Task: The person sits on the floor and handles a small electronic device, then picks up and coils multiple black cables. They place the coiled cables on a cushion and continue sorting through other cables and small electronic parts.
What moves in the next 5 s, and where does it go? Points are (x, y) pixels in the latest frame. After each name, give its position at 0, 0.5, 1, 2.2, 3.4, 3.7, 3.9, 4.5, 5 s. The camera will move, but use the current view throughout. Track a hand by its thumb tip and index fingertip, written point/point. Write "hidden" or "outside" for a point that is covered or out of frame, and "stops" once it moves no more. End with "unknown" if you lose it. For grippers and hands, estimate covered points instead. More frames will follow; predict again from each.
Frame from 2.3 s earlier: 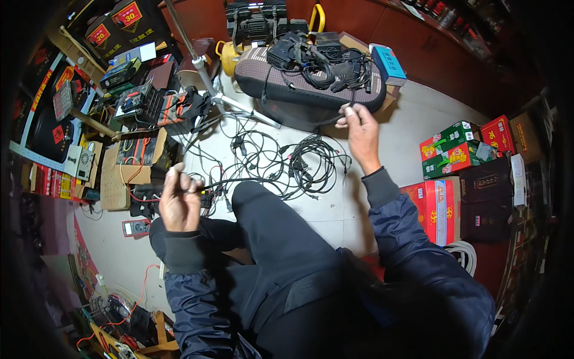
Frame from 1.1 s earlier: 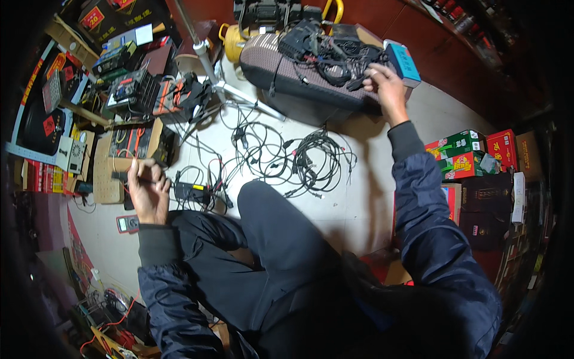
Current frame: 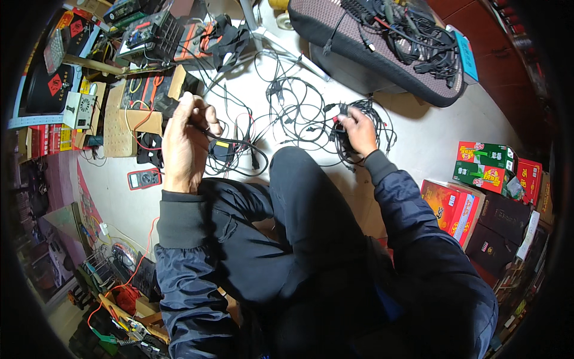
bundle of black power cords: (211, 136) (247, 145) (231, 145) (116, 232) (202, 140) (210, 144) (204, 139) (220, 130) (196, 168)
left hand: (183, 96)/(200, 104) (256, 132)/(276, 112) (244, 138)/(262, 129) (55, 246)/(69, 252) (160, 112)/(177, 107) (168, 113)/(186, 108) (167, 111)/(184, 106) (193, 89)/(222, 80) (119, 172)/(140, 184)
right hand: (341, 120)/(342, 116) (292, 135)/(280, 106) (264, 159)/(264, 106) (372, 106)/(369, 106) (300, 105)/(301, 100) (290, 110)/(295, 98) (288, 110)/(292, 105) (292, 51)/(280, 57) (321, 93)/(314, 87)

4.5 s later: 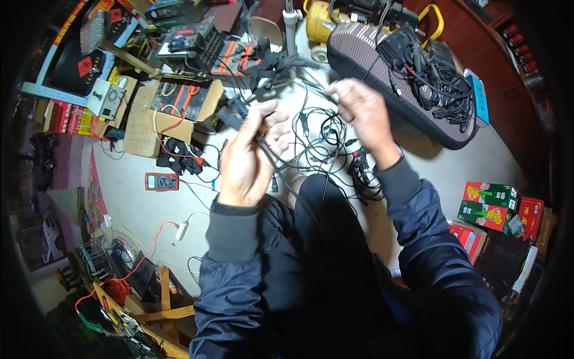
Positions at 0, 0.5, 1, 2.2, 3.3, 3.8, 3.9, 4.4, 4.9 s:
bundle of black power cords: (267, 153) (241, 182) (177, 235) (201, 185) (230, 175) (249, 191) (249, 192) (257, 191) (272, 220)
black power cord: hidden hidden hidden hidden (318, 120) (378, 104) (402, 107) (339, 202) (277, 191)
left hand: (249, 110)/(275, 106) (171, 172)/(194, 188) (59, 229)/(77, 243) (126, 163)/(139, 173) (177, 139)/(191, 140) (197, 138)/(213, 149) (198, 139)/(213, 151) (245, 161)/(272, 147) (289, 211)/(299, 193)
right hand: (338, 92)/(326, 95) (355, 132)/(350, 125) (413, 148)/(414, 145) (378, 190)/(372, 184) (319, 125)/(325, 119) (379, 112)/(391, 98) (397, 109)/(412, 95) (374, 159)/(353, 116) (288, 204)/(289, 161)

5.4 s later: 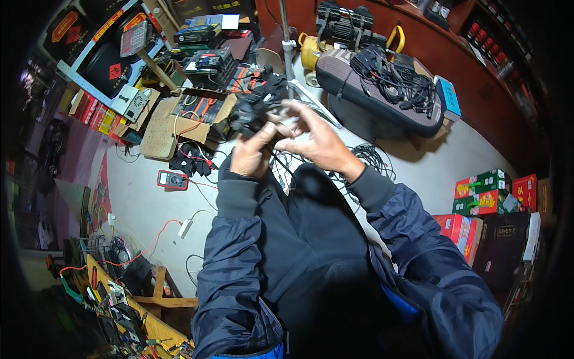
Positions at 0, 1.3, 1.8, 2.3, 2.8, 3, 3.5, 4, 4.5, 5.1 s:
bundle of black power cords: (265, 139) (256, 150) (253, 154) (232, 152) (235, 150) (246, 147) (269, 136) (280, 142) (243, 156) (236, 152)
left hand: (268, 127)/(274, 118) (239, 123)/(246, 117) (234, 128)/(234, 132) (186, 125)/(193, 127) (195, 117)/(205, 118) (207, 113)/(215, 116) (241, 104)/(261, 103) (288, 144)/(289, 131) (187, 133)/(196, 139) (162, 148)/(171, 155)
right hand: (284, 145)/(284, 115) (389, 118)/(390, 116) (362, 157)/(364, 147) (369, 187)/(369, 185) (359, 174)/(359, 174) (367, 149)/(362, 148) (316, 164)/(307, 155) (313, 150)/(311, 145) (357, 147)/(353, 146) (343, 88)/(344, 86)

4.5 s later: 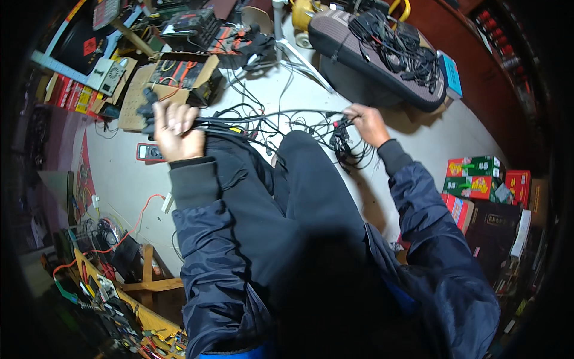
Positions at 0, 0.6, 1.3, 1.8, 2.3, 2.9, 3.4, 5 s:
bundle of black power cords: (220, 126) (210, 122) (198, 143) (193, 146) (201, 139) (202, 135) (215, 123) (242, 114)
black power cord: hidden hidden (313, 128) (301, 141) (294, 139) (313, 121) (360, 62) (232, 25)
left hand: (155, 104)/(164, 111) (131, 123)/(140, 130) (130, 119)/(137, 125) (132, 116)/(139, 123) (139, 112)/(147, 116) (142, 111)/(151, 114) (155, 97)/(166, 102) (223, 73)/(246, 79)
right hand: (350, 115)/(346, 114) (338, 49)/(340, 47) (325, 122)/(325, 116) (310, 136)/(310, 136) (299, 137)/(296, 134) (319, 113)/(321, 110) (376, 49)/(374, 40) (376, 17)/outside

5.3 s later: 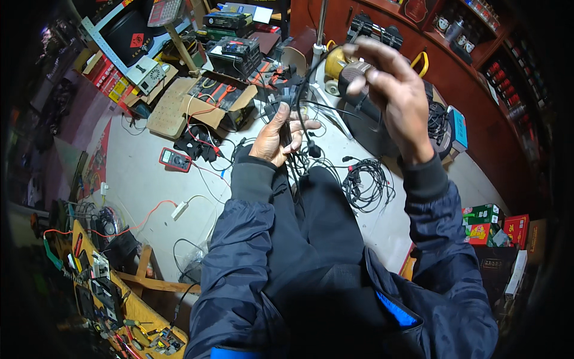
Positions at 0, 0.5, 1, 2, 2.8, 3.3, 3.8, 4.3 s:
bundle of black power cords: (289, 148) (287, 155) (286, 138) (297, 120) (305, 137) (303, 138) (278, 137) (262, 141)
black power cord: (303, 90) (299, 149) (307, 111) hidden hidden hidden hidden hidden
left hand: (282, 103)/(305, 117) (289, 114)/(294, 118) (286, 110)/(294, 119) (313, 140)/(315, 126) (315, 149)/(316, 136) (309, 162)/(305, 134) (234, 94)/(244, 104) (222, 91)/(229, 100)
right hand: (376, 75)/(358, 46) (347, 120)/(337, 91) (305, 119)/(302, 109) (303, 129)/(305, 87) (297, 166)/(307, 84) (291, 149)/(295, 111) (395, 155)/(393, 158) (355, 188)/(356, 187)

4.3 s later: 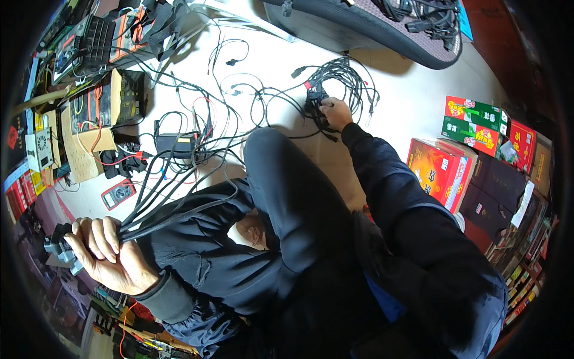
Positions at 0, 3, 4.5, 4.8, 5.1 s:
bundle of black power cords: (152, 211) hidden (45, 280) (78, 309) hidden
right hand: (322, 106)/(323, 102) (246, 96)/(244, 76) (192, 214)/(197, 191) (227, 137)/(226, 117) (170, 29)/(169, 11)

